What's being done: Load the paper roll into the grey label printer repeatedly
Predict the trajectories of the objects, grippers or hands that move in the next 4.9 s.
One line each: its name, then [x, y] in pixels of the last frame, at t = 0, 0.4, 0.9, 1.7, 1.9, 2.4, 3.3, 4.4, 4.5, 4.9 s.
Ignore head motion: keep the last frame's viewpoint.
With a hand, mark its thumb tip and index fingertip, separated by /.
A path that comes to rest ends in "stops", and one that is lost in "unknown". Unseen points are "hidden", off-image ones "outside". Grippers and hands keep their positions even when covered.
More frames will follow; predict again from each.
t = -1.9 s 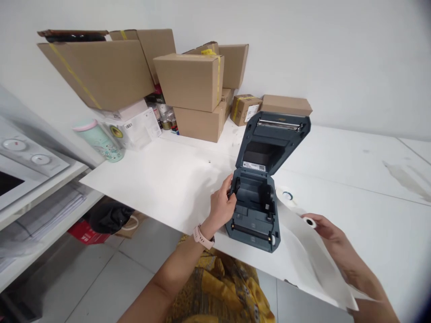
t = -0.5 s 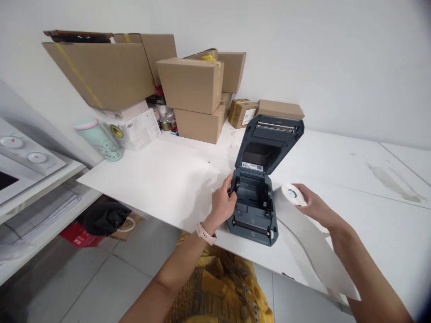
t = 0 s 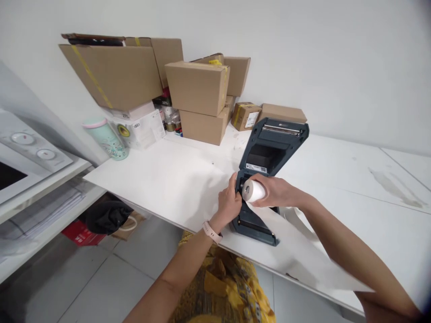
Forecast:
grey label printer: [260, 179] [259, 177] [260, 181] [260, 183] [261, 183] [260, 182] [261, 200] [259, 203] [259, 203] [260, 211]
left hand: [236, 195]/[235, 173] [236, 194]/[236, 174] [236, 194]/[237, 174] [237, 194]/[237, 174] [238, 193]/[238, 174] [250, 211]/[236, 190] [250, 228]/[220, 194] [240, 229]/[228, 212] [238, 232]/[227, 218] [257, 257]/[253, 259]
right hand: [254, 203]/[249, 185] [244, 198]/[241, 181] [243, 231]/[243, 207] [237, 229]/[239, 210] [240, 234]/[240, 212] [245, 243]/[242, 225] [277, 238]/[275, 218] [282, 244]/[265, 221] [282, 243]/[264, 221] [290, 244]/[267, 229]

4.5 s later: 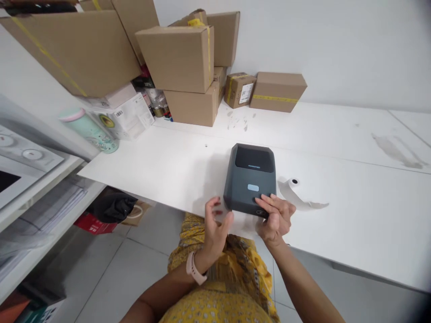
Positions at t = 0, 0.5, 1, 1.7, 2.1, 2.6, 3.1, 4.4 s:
grey label printer: [251, 180] [250, 187] [248, 184] [251, 182] [252, 182] [251, 180] [254, 180] [256, 154]
left hand: [231, 209]/[221, 197] [247, 229]/[246, 231] [243, 225]/[234, 233] [243, 220]/[238, 228] [242, 221]/[240, 227] [226, 202]/[223, 184] [225, 201]/[222, 180] [228, 174]/[231, 165]
right hand: [273, 215]/[256, 196] [279, 215]/[257, 203] [249, 185]/[270, 158] [250, 181]/[274, 155] [278, 187]/[284, 171] [273, 209]/[281, 192] [285, 210]/[285, 188] [242, 178]/[235, 161]

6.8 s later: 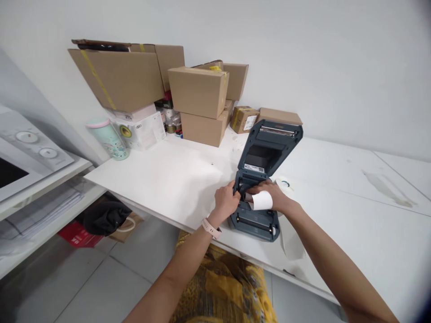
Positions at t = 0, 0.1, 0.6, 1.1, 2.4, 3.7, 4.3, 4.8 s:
grey label printer: [258, 181] [258, 182] [258, 182] [258, 182] [259, 181] [262, 181] [259, 198] [259, 196]
left hand: [235, 193]/[237, 181] [235, 192]/[237, 182] [236, 192]/[239, 181] [237, 192]/[240, 182] [250, 201]/[236, 180] [255, 231]/[264, 232] [255, 246]/[260, 243] [244, 230]/[249, 213]
right hand: [251, 199]/[249, 196] [251, 199]/[248, 195] [254, 233]/[244, 217] [262, 235]/[253, 234] [262, 245]/[254, 240] [305, 119]/[281, 123] [272, 234]/[264, 215] [273, 241]/[262, 221]

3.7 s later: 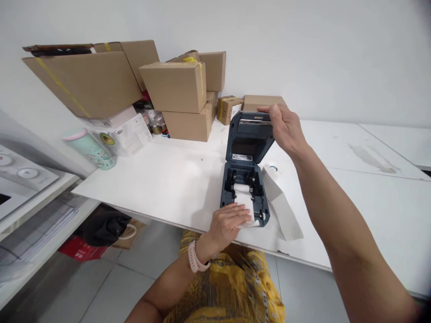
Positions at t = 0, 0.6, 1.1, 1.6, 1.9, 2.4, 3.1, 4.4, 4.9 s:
grey label printer: [246, 170] [245, 187] [246, 185] [246, 188] [245, 189] [245, 188] [244, 189] [246, 168] [246, 176]
narrow white paper roll: [242, 188] hidden hidden hidden hidden hidden hidden [240, 186] [271, 171]
left hand: [244, 220]/[254, 220] [246, 234]/[250, 231] [235, 220]/[237, 204] [219, 215]/[227, 222] [251, 222]/[245, 243] [246, 226]/[242, 247] [226, 207]/[222, 191] [230, 186]/[218, 162] [227, 187]/[220, 163]
right hand: [274, 102]/[256, 110] [261, 221]/[250, 203] [263, 227]/[250, 209] [267, 226]/[265, 201] [270, 224]/[266, 201] [254, 205]/[246, 196] [247, 208]/[246, 198] [245, 182]/[236, 181] [270, 179]/[263, 167]

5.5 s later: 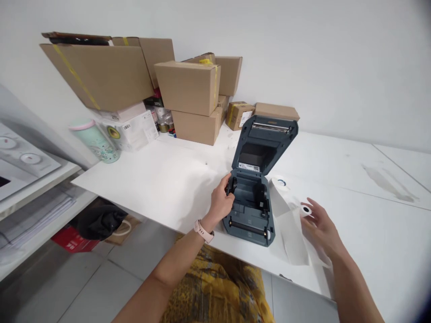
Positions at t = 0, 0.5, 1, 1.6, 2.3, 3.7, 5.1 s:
grey label printer: [253, 187] [252, 188] [252, 186] [252, 175] [251, 178] [253, 180] [255, 203]
wide white paper roll: [279, 188] [279, 188] [277, 184] [242, 190] [245, 193] [248, 193] hidden
left hand: [231, 196]/[231, 173] [231, 196]/[229, 172] [230, 197]/[227, 172] [230, 197]/[227, 171] [232, 196]/[228, 175] [262, 241]/[264, 230] [249, 227]/[255, 204]
right hand: [299, 216]/[306, 203] [277, 193]/[278, 177] [274, 188]/[272, 173] [239, 200]/[237, 183] [240, 226]/[233, 208] [253, 259]/[241, 251] [272, 235]/[258, 225]

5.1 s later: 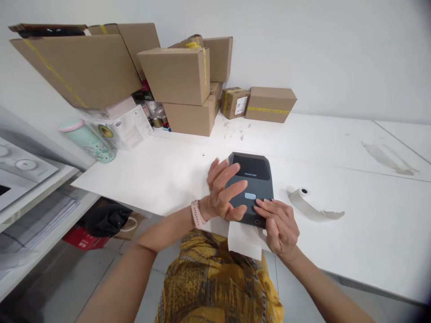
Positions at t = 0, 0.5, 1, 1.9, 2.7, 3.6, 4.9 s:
grey label printer: [251, 188] [247, 172] [247, 172] [249, 192] [247, 186] [248, 190] [250, 166]
right hand: [269, 217]/[255, 209] [235, 194]/[231, 187] [253, 192]/[250, 209] [277, 227]/[260, 207] [253, 199]/[250, 206] [280, 224]/[276, 197] [238, 185]/[237, 169]

